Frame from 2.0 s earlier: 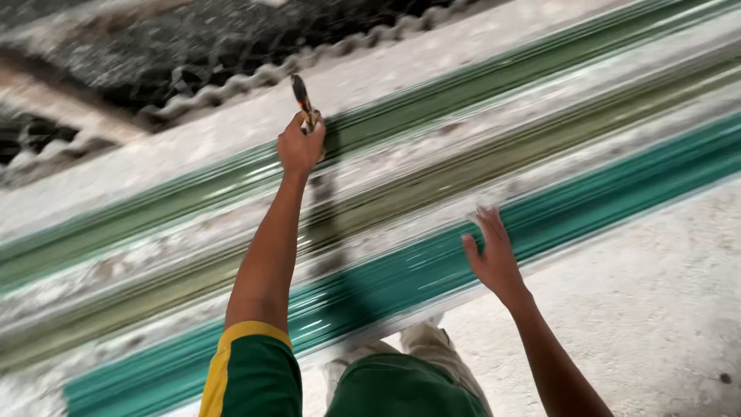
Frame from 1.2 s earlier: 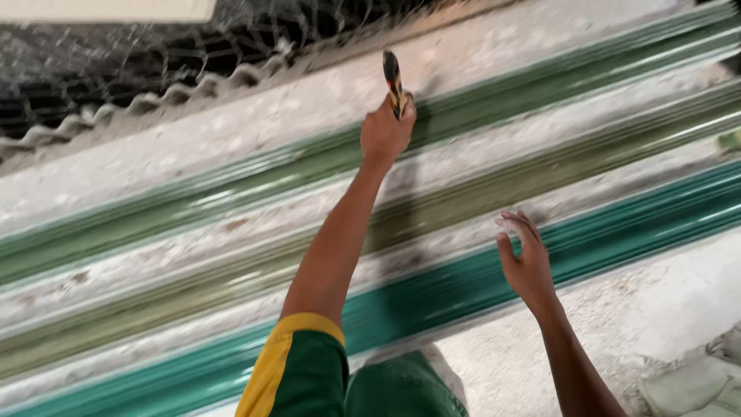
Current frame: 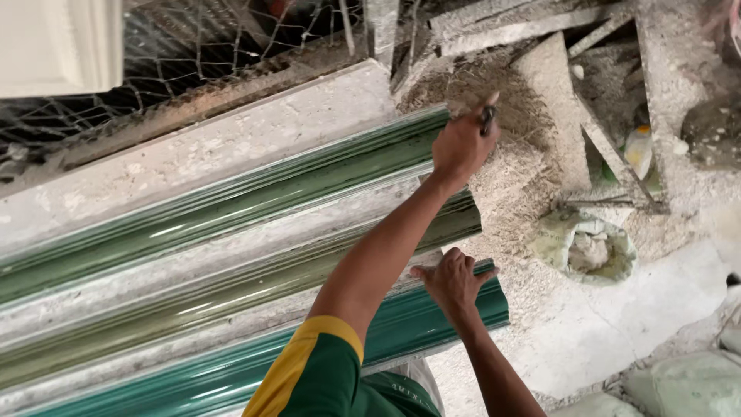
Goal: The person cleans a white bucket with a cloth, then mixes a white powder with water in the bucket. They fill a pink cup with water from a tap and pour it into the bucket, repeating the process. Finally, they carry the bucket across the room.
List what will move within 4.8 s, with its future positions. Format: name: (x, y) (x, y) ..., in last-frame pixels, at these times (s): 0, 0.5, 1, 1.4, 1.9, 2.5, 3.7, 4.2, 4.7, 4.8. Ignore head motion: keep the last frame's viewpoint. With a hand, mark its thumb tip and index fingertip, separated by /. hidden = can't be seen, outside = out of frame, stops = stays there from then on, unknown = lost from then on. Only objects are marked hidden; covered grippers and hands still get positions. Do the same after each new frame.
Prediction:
wide paintbrush with yellow bristles: (487, 119) (231, 199) outside outside outside outside outside stops
left hand: (493, 114)/(490, 95) (247, 201)/(233, 187) outside outside outside outside outside outside outside outside
right hand: (412, 271)/(452, 259) (430, 258)/(466, 256) (161, 347)/(180, 328) outside outside outside outside outside outside outside

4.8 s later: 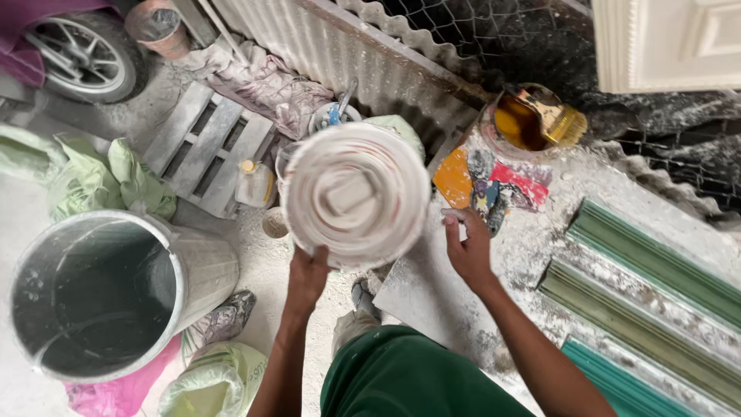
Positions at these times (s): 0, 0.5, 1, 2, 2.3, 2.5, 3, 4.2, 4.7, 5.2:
plaster-coated orange bucket: (355, 195) (457, 271) (462, 277) (462, 277) (462, 277) (462, 277) (462, 277) (467, 289) (478, 321) (487, 320)
small black plaster-crusted scoop: (348, 192) (446, 263) (460, 272) (468, 258) (461, 259) (472, 268) (472, 268) (335, 223) (400, 230) (512, 178)
left hand: (322, 246)/(319, 227) (406, 289)/(399, 274) (459, 275)/(441, 239) (467, 266)/(440, 228) (476, 267)/(442, 225) (468, 272)/(451, 237) (464, 271)/(453, 239) (341, 226)/(313, 217) (404, 223)/(384, 208) (479, 174)/(469, 167)
right hand: (442, 217)/(441, 207) (444, 291)/(451, 246) (460, 274)/(486, 233) (491, 251)/(451, 254) (474, 258)/(461, 251) (462, 284)/(473, 235) (458, 288)/(477, 239) (515, 314)/(513, 296) (524, 359)/(535, 337) (547, 349)/(555, 330)

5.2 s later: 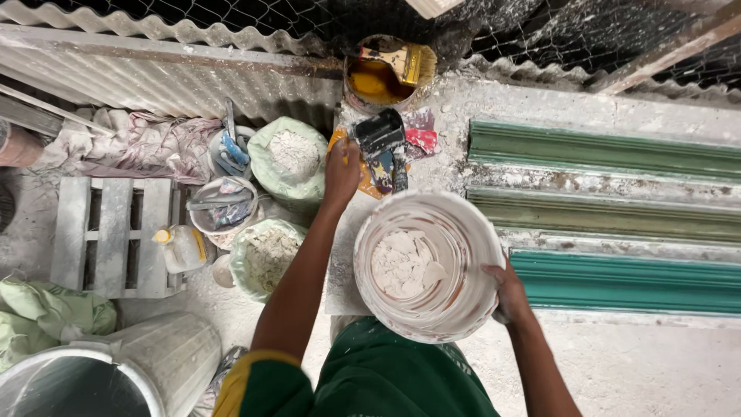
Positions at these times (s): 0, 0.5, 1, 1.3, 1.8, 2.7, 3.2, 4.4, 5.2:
plaster-coated orange bucket: (428, 265) (391, 234) (369, 210) (367, 245) (361, 250) (368, 256) (387, 277) (416, 281) (363, 258)
putty knife with purple handle: (381, 171) (381, 171) (381, 171) (381, 171) (381, 171) (381, 171) (381, 171) (333, 203) (362, 247)
left hand: (356, 139)/(349, 136) (330, 231)/(354, 226) (280, 235)/(305, 214) (329, 231)/(302, 209) (309, 238)/(296, 220) (339, 214)/(321, 191) (381, 233)/(387, 209) (327, 217)/(324, 205) (371, 270)/(366, 263)
right hand: (486, 266)/(490, 245) (435, 221)/(409, 216) (429, 186)/(401, 182) (401, 225)/(409, 195) (395, 198)/(392, 171) (374, 214)/(367, 165) (440, 233)/(442, 208) (456, 231)/(462, 220) (389, 192)/(371, 189)

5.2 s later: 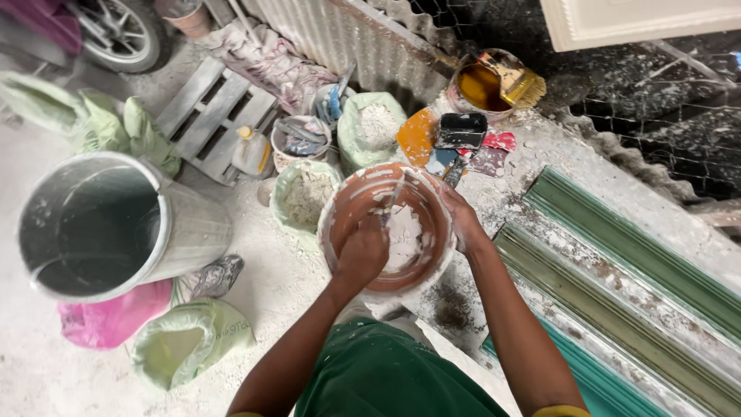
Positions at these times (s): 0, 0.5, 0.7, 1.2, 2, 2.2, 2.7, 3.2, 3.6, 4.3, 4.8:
plaster-coated orange bucket: (387, 229) (381, 231) (380, 229) (360, 249) (375, 219) stops
putty knife with purple handle: (391, 204) (404, 230) (399, 239) hidden hidden hidden hidden hidden hidden hidden hidden
left hand: (387, 245)/(387, 239) (386, 242)/(380, 240) (382, 254)/(384, 239) (311, 183)/(313, 186) (378, 230)/(378, 231) (389, 213)/(389, 213) (397, 236)/(397, 235) (383, 244)/(381, 245) (378, 230)/(376, 232) (372, 210)/(371, 209) (331, 197)/(334, 181)
right hand: (442, 188)/(429, 180) (438, 182)/(431, 179) (438, 181)/(427, 181) (402, 197)/(394, 197) (405, 172)/(402, 168) (395, 172)/(393, 172) (389, 171)/(389, 167) (395, 173)/(392, 173) (385, 168)/(386, 169) (386, 162)/(387, 161) (368, 160)/(369, 154)

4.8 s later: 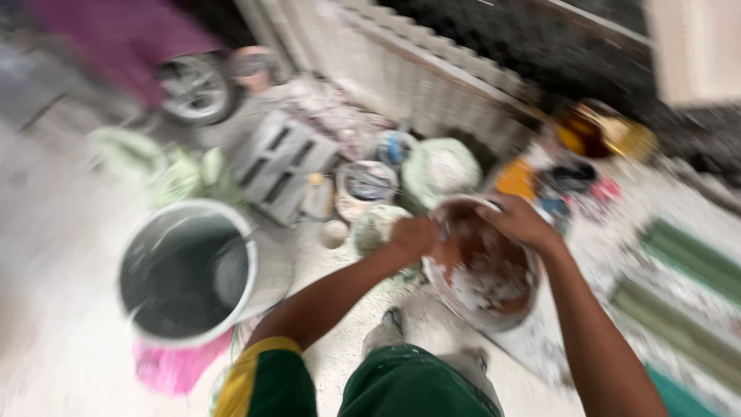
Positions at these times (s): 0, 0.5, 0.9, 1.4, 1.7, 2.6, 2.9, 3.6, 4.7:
plaster-coated orange bucket: (483, 264) (474, 262) (464, 256) (467, 245) (471, 249) (468, 254) (473, 255) (472, 255) (508, 262)
putty knife with purple handle: hidden (429, 228) (456, 260) (495, 280) (423, 266) (414, 220) (418, 232) hidden (485, 310)
left hand: (431, 245)/(432, 228) (407, 255)/(409, 231) (460, 286)/(450, 284) (489, 317)/(478, 295) (426, 304)/(422, 280) (398, 243)/(397, 227) (394, 249)/(399, 235) (516, 275)/(507, 268) (499, 360)/(482, 328)
right hand: (479, 210)/(476, 203) (468, 219)/(447, 208) (457, 211)/(440, 198) (476, 203)/(464, 191) (487, 207)/(470, 195) (453, 206)/(449, 202) (447, 205)/(442, 204) (459, 203)/(454, 199) (552, 215)/(537, 212)

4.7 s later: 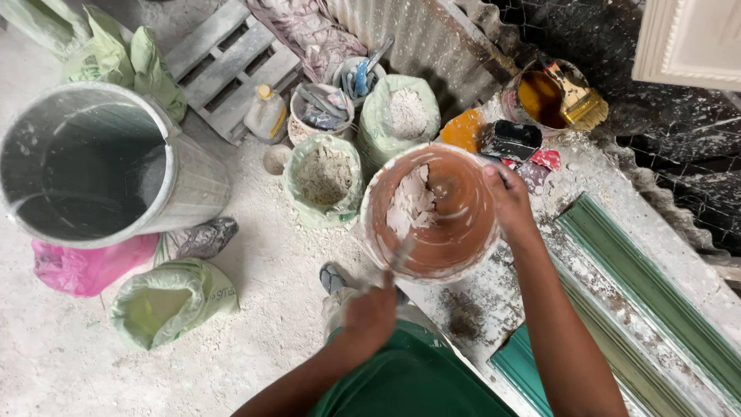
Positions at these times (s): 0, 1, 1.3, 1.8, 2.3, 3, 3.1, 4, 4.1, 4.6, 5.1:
plaster-coated orange bucket: (432, 213) (445, 217) (443, 219) (442, 219) (431, 215) (481, 227) (493, 257) (398, 254) (361, 239) (327, 145) (381, 142)
putty knife with purple handle: (398, 257) (464, 220) (462, 213) (480, 267) (485, 250) (348, 214) (374, 220) (474, 183) stops
left hand: (397, 307)/(390, 274) (454, 224)/(459, 239) (465, 237)/(467, 245) (494, 272)/(493, 268) (498, 257)/(493, 251) (354, 216)/(348, 203) (376, 233)/(370, 213) (343, 235)/(367, 228) (309, 236)/(332, 225) (280, 155)/(278, 140) (361, 166)/(352, 119)
right hand: (488, 171)/(476, 166) (517, 188)/(501, 183) (517, 199)/(503, 194) (515, 191)/(499, 189) (500, 178)/(481, 169) (523, 258)/(523, 244) (539, 285)/(537, 272) (488, 221)/(471, 208) (442, 189)/(412, 183) (376, 151)/(357, 139) (438, 173)/(424, 159)

